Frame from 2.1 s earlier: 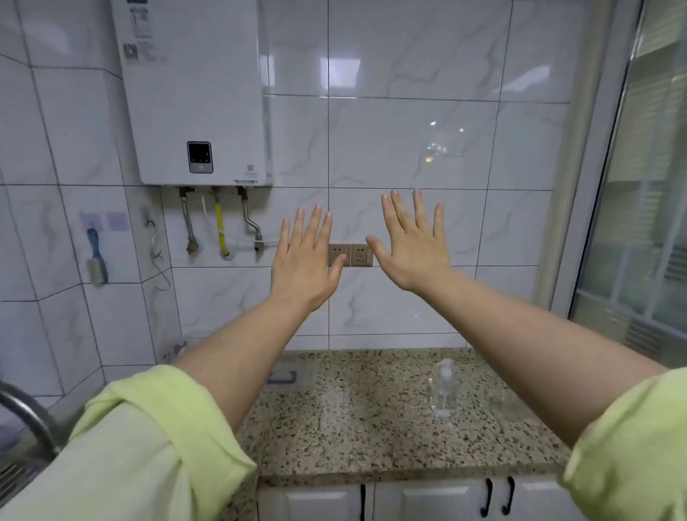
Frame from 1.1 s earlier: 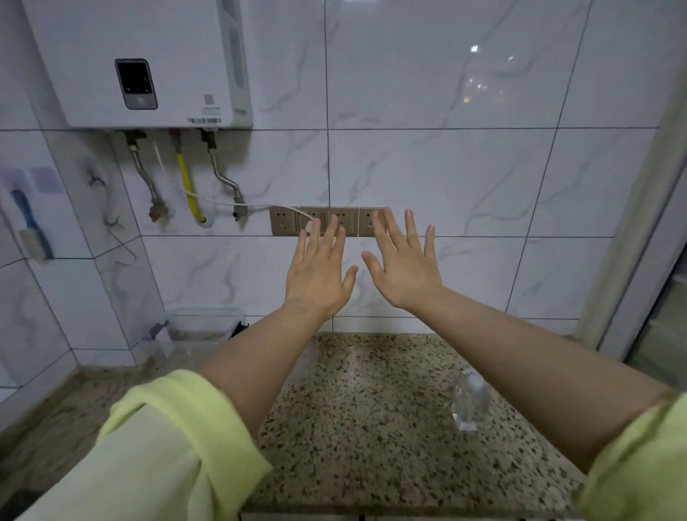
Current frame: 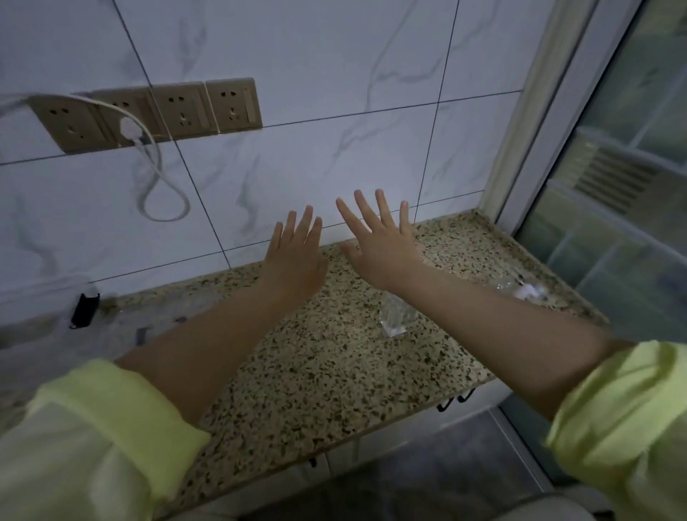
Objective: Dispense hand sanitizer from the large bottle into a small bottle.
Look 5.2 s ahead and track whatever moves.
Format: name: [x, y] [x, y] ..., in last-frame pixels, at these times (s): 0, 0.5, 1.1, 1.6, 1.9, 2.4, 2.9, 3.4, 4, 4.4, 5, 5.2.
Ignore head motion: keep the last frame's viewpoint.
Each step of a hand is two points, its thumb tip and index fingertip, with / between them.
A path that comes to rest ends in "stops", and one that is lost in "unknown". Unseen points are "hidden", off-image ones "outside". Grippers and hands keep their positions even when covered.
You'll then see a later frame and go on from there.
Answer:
large clear pump bottle with red-bordered label: [397, 312] [397, 312] [397, 312] [397, 312] [397, 312] [397, 307] [396, 306] [398, 307] [418, 328] [425, 329] [428, 324] [429, 320]
left hand: [323, 254]/[315, 213] [343, 252]/[347, 220] [372, 262]/[374, 227] [369, 289]/[366, 272] [378, 314]/[370, 287] [400, 326]/[385, 297] [407, 320]/[394, 293] [406, 325]/[388, 293] [440, 339]/[409, 324] [428, 347]/[391, 321] [443, 331]/[407, 297] [443, 327]/[415, 303]
right hand: [342, 240]/[343, 195] [379, 232]/[377, 201] [408, 229]/[404, 200] [432, 243]/[411, 216] [434, 261]/[404, 235] [421, 302]/[390, 277] [413, 308]/[402, 293] [415, 309]/[399, 297] [437, 336]/[428, 298] [433, 348]/[425, 308] [439, 304]/[440, 263] [438, 293]/[431, 274]

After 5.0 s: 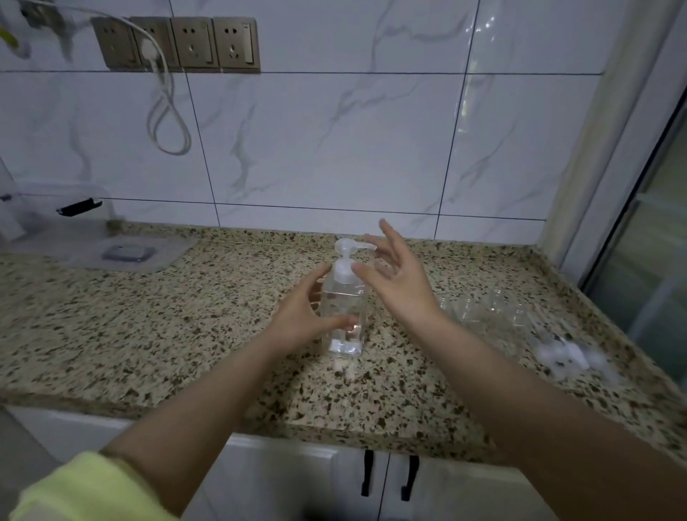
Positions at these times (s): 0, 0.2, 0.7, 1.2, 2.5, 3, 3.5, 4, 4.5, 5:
small clear plastic bottle: [448, 307] [448, 307] [448, 307] [420, 332] [385, 298] [386, 280] [382, 275] [386, 280] stops
left hand: [360, 322]/[336, 267] [366, 321]/[344, 280] [361, 320]/[342, 282] [357, 322]/[344, 279] [344, 225]/[351, 239] [373, 188]/[376, 214] [380, 209]/[365, 230] [382, 209]/[378, 242] stops
right hand: [351, 265]/[381, 220] [358, 254]/[362, 230] [428, 289]/[431, 238] [405, 336]/[397, 295] [375, 308]/[382, 298] [368, 285]/[372, 274] [371, 280]/[379, 273] [371, 287]/[380, 277] stops

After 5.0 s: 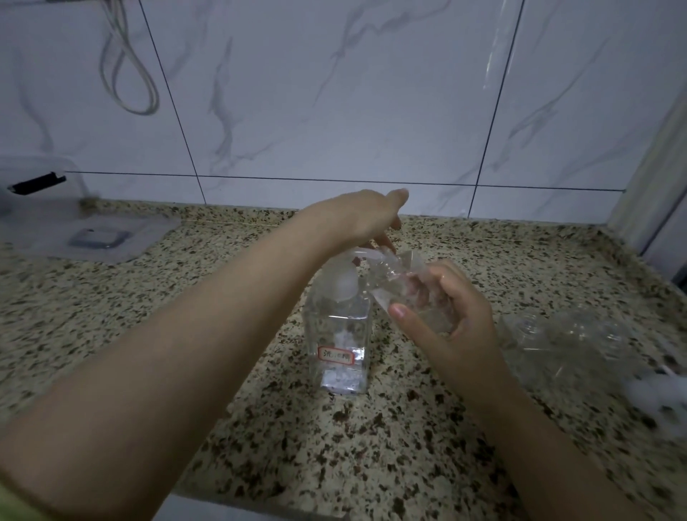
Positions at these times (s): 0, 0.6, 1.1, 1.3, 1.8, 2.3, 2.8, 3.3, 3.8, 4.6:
left hand: [404, 184]/[403, 227] [406, 185]/[409, 227] [407, 190]/[407, 231] [408, 187]/[407, 227] [411, 192]/[408, 232] [405, 170]/[401, 209] [394, 181]/[395, 227] [394, 185]/[395, 229] [399, 185]/[398, 231] [404, 183]/[405, 232]

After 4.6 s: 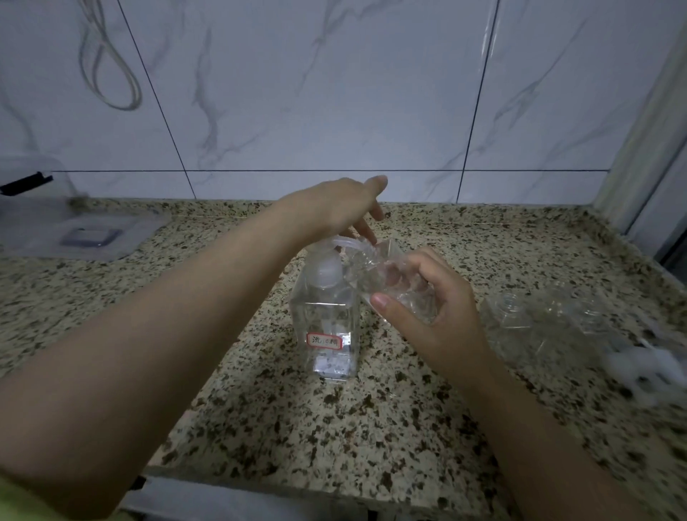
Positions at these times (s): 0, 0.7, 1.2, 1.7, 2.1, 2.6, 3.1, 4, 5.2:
left hand: [385, 170]/[390, 219] [388, 172]/[390, 220] [387, 173]/[388, 223] [386, 174]/[385, 222] [386, 171]/[382, 223] [387, 177]/[383, 229] [388, 170]/[388, 225] [387, 172]/[380, 224] [385, 174]/[379, 236]

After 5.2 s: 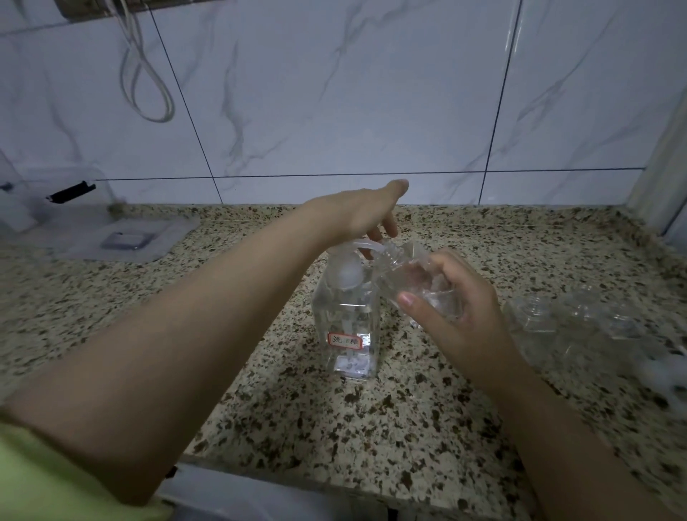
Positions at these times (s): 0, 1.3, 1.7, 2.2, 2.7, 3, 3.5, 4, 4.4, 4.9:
left hand: [404, 178]/[398, 239] [412, 176]/[395, 242] [411, 178]/[395, 240] [412, 175]/[396, 236] [412, 173]/[400, 237] [411, 177]/[399, 243] [411, 179]/[400, 248] [413, 171]/[404, 236] [414, 171]/[403, 229] [415, 168]/[403, 223]

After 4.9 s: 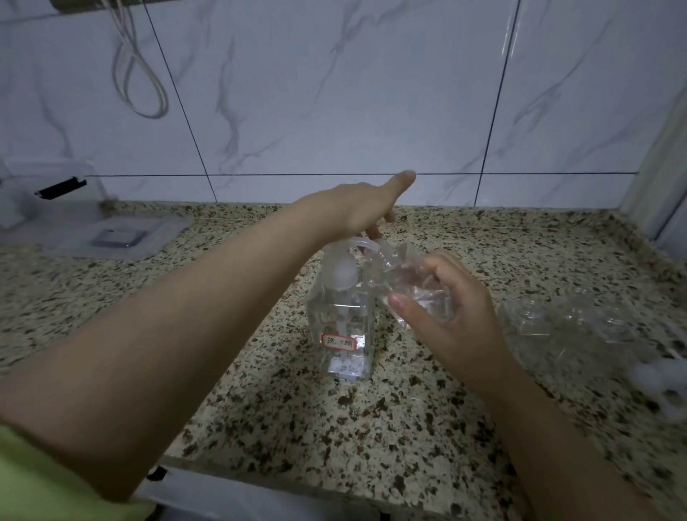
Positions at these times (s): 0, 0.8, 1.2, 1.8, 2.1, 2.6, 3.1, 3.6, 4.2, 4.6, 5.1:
left hand: [412, 170]/[398, 225] [409, 172]/[397, 237] [416, 176]/[395, 244] stops
right hand: [393, 292]/[395, 279] [391, 293]/[396, 278] [394, 294]/[397, 274] [393, 296]/[397, 276] [392, 295]/[399, 280] [388, 295]/[394, 280] [391, 295]/[401, 280] [390, 296]/[393, 275] [388, 297]/[394, 274] [392, 294]/[395, 265] [388, 299]/[392, 270]

